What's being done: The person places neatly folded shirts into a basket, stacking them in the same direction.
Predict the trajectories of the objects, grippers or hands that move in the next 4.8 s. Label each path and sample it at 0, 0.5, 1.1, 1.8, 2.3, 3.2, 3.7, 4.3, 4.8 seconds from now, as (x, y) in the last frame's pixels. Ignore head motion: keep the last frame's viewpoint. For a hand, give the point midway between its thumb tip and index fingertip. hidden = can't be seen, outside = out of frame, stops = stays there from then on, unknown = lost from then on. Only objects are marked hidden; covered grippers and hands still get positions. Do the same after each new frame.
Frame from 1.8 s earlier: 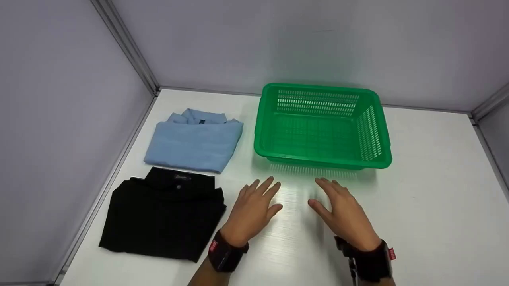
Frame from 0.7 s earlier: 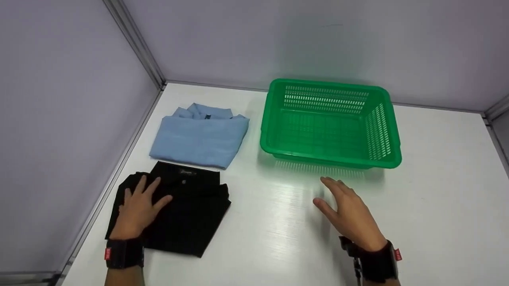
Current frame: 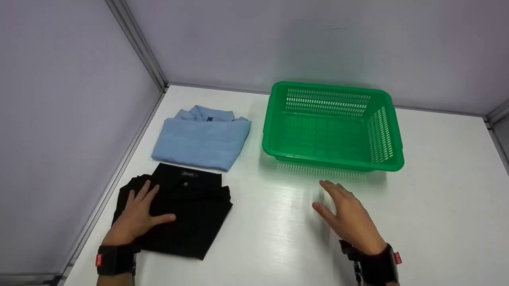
left hand: (169, 199) (168, 206) (164, 208) (163, 208) (163, 208) (163, 209) stops
right hand: (317, 191) (289, 197) (243, 199) (200, 211) (188, 216) (185, 215) (185, 216) stops

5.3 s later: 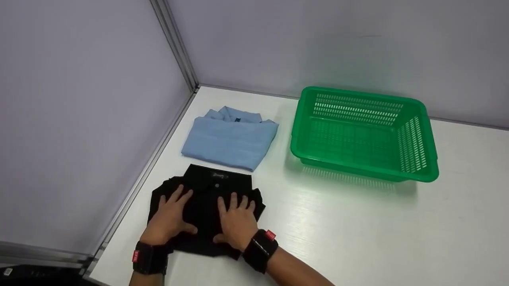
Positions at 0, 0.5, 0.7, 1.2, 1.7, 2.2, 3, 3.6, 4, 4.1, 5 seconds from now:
folded black polo shirt: (206, 212) (212, 216) (216, 217) (225, 220) (234, 222) (245, 225) (261, 228) (276, 230) (285, 230) (287, 231) (295, 231)
left hand: (197, 209) (204, 212) (207, 214) (216, 217) (225, 220) (236, 222) (254, 227) (268, 229) (277, 229) stops
right hand: (219, 216) (226, 220) (229, 221) (239, 224) (248, 226) (260, 229) (278, 232) (293, 234) unknown

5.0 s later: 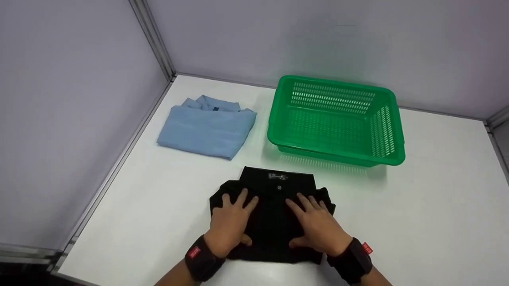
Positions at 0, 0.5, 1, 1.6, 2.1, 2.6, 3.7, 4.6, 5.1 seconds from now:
folded black polo shirt: (272, 216) (272, 216) (273, 216) (272, 216) (281, 216) (296, 218) (310, 217) stops
left hand: (256, 218) (259, 216) (256, 213) (257, 213) (267, 212) (280, 212) (296, 212) (298, 208) (309, 211)
right hand: (288, 219) (283, 217) (284, 216) (285, 215) (296, 216) (309, 217) (325, 216) (325, 212) (319, 214)

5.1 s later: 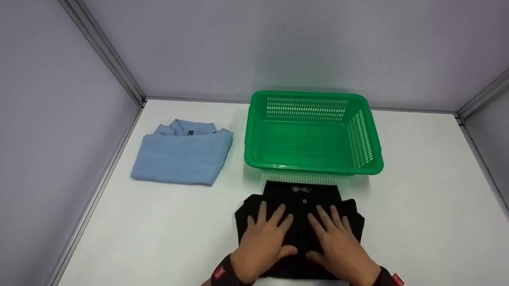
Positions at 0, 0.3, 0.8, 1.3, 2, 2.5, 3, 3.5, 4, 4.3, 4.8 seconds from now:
left hand: (295, 233) (297, 248) (294, 251) (294, 264) (293, 260) (247, 200) (231, 200) (235, 213) (247, 211) (255, 213) (264, 214)
right hand: (307, 233) (299, 245) (297, 245) (297, 258) (300, 255) (360, 221) (365, 217) (367, 222) (355, 219) (351, 219) (339, 217)

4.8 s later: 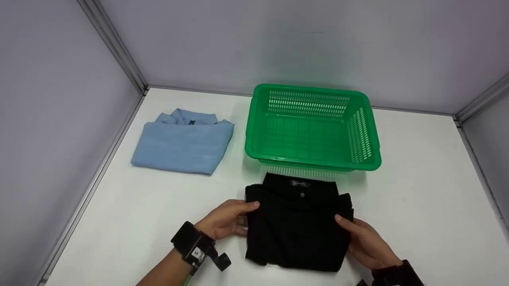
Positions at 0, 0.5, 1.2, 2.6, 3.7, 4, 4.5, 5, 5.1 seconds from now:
left hand: (262, 205) (263, 195) (264, 197) (262, 201) (267, 195) (265, 192) (265, 196) stops
right hand: (335, 211) (337, 196) (335, 196) (339, 206) (338, 206) (338, 204) (337, 204) stops

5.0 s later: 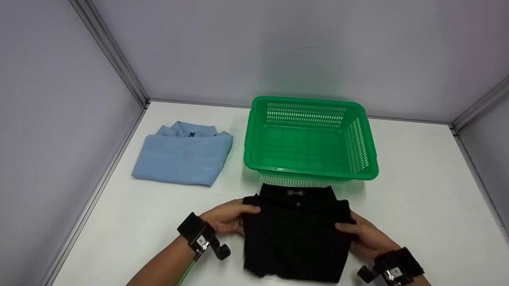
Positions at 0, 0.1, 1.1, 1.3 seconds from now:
folded black polo shirt: (297, 234) (297, 234) (302, 224) (306, 212)
left hand: (264, 206) (264, 208) (262, 192) (263, 181)
right hand: (335, 212) (334, 213) (345, 206) (352, 197)

